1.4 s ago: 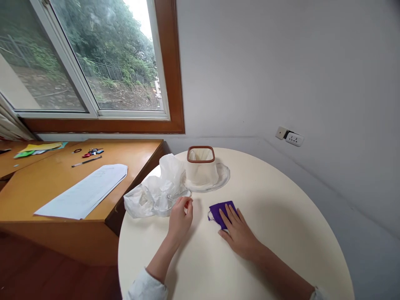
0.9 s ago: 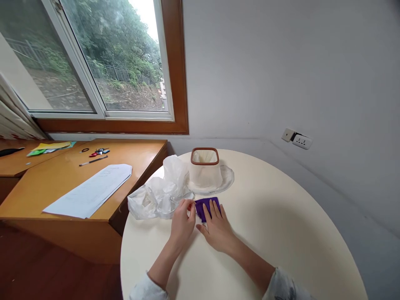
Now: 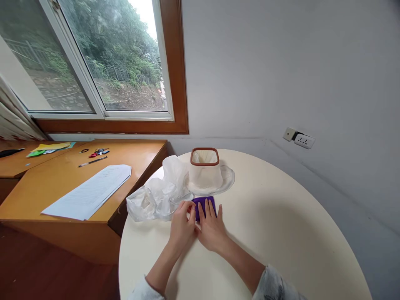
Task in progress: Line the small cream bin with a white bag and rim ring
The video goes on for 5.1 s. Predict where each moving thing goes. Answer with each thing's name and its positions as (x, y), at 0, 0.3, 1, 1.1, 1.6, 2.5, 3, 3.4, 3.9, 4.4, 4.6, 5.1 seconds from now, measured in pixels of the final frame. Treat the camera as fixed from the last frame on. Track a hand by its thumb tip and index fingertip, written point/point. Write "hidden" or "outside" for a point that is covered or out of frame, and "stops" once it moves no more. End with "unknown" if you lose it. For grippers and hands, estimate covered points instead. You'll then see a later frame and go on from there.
left hand: (193, 207)/(198, 209) (193, 207)/(197, 210) (191, 207)/(194, 209) (190, 210)/(193, 211) (193, 244)/(198, 231) (212, 277)/(219, 246) unknown
right hand: (193, 222)/(199, 204) (193, 222)/(200, 204) (216, 227)/(212, 209) (224, 231)/(220, 213) (253, 257)/(249, 232) unknown

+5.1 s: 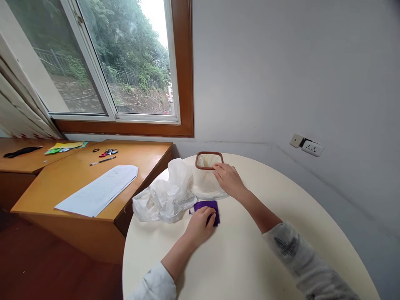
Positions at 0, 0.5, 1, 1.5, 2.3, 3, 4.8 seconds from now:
folded purple cloth: (207, 211) (199, 217) (196, 219) (196, 219) (198, 226) stops
small cream bin: (209, 172) (209, 174) (220, 176) (235, 195) (247, 214) (248, 214) (253, 217)
brown rim ring: (209, 161) (210, 161) (221, 163) (238, 181) (250, 197) (250, 196) (259, 177)
white plastic bag with trash: (210, 182) (210, 183) (218, 186) (233, 204) (244, 221) stops
left hand: (214, 215)/(218, 215) (210, 214)/(212, 218) (208, 212)/(207, 218) (214, 213)/(213, 204) (244, 235)/(222, 189) (245, 231)/(225, 189) (242, 231)/(223, 189)
right hand: (216, 172)/(212, 168) (211, 169)/(212, 170) (224, 173)/(225, 175) (246, 195)/(244, 196) (261, 219)/(252, 215) (255, 217)/(251, 215) (266, 191)/(260, 189)

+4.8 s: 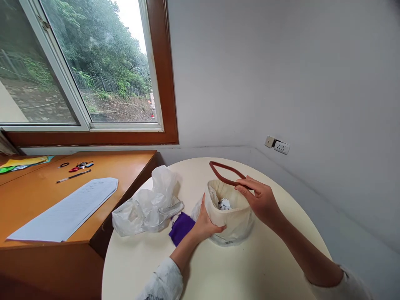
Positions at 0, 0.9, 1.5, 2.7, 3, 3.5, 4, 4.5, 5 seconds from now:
small cream bin: (227, 211) (232, 203) (235, 214) stops
brown rim ring: (232, 176) (278, 209) (280, 215) (282, 220) stops
white plastic bag with trash: (227, 217) (225, 208) (224, 208) (222, 208) (223, 206) (225, 189) (228, 187) (229, 186) (227, 170)
left hand: (225, 229)/(206, 191) (221, 218)/(201, 187) (193, 189)/(193, 186) (199, 201)/(197, 197) (199, 188)/(198, 188) (191, 173)/(190, 171) (184, 181)/(184, 180) (183, 173)/(178, 174) (201, 133)/(201, 143)
right hand: (238, 187)/(234, 186) (275, 220)/(272, 218) (276, 228)/(272, 225) (243, 200)/(244, 202) (244, 186)/(243, 190) (260, 170)/(258, 173) (277, 173)/(269, 171) (274, 183)/(275, 187) (245, 140)/(237, 135)

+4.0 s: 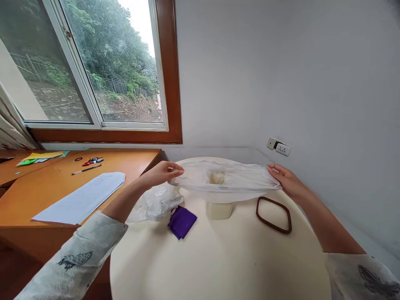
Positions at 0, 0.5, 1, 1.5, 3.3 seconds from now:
small cream bin: (220, 206) (220, 206) (220, 206) (220, 206) (207, 177)
white plastic bag with trash: (222, 180) (222, 178) (220, 163) (220, 159) (255, 169)
left hand: (184, 173)/(184, 173) (183, 166)/(179, 167) (199, 131)/(199, 140) (200, 142)/(201, 140) (200, 177)/(205, 174)
right hand: (269, 169)/(263, 169) (263, 177)/(265, 182) (237, 138)/(231, 134) (220, 134)/(222, 138) (274, 101)/(281, 108)

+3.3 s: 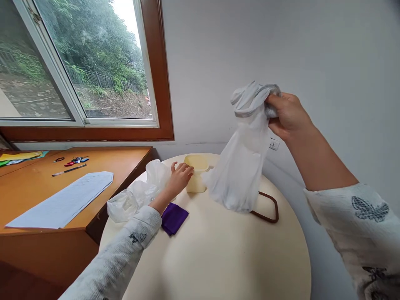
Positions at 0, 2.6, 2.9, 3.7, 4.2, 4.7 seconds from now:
white plastic bag with trash: (241, 163) (194, 204) (194, 208) (195, 217) (191, 232) (182, 245)
right hand: (259, 94)/(265, 101) (207, 207)/(205, 196) (209, 206)/(204, 199) (200, 212)/(198, 214) (214, 204)/(199, 185) (212, 213)/(209, 212)

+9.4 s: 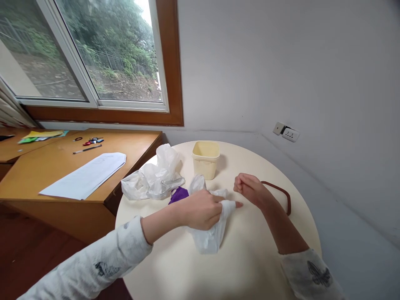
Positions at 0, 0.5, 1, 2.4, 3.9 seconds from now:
white plastic bag with trash: (208, 223) (216, 247) (217, 255) (213, 213) (212, 220)
left hand: (218, 212)/(238, 208) (231, 260)/(256, 266) unknown
right hand: (240, 178)/(239, 187) (199, 207)/(187, 210) (208, 220)/(209, 222) (211, 194)/(206, 183) (218, 201)/(217, 198)

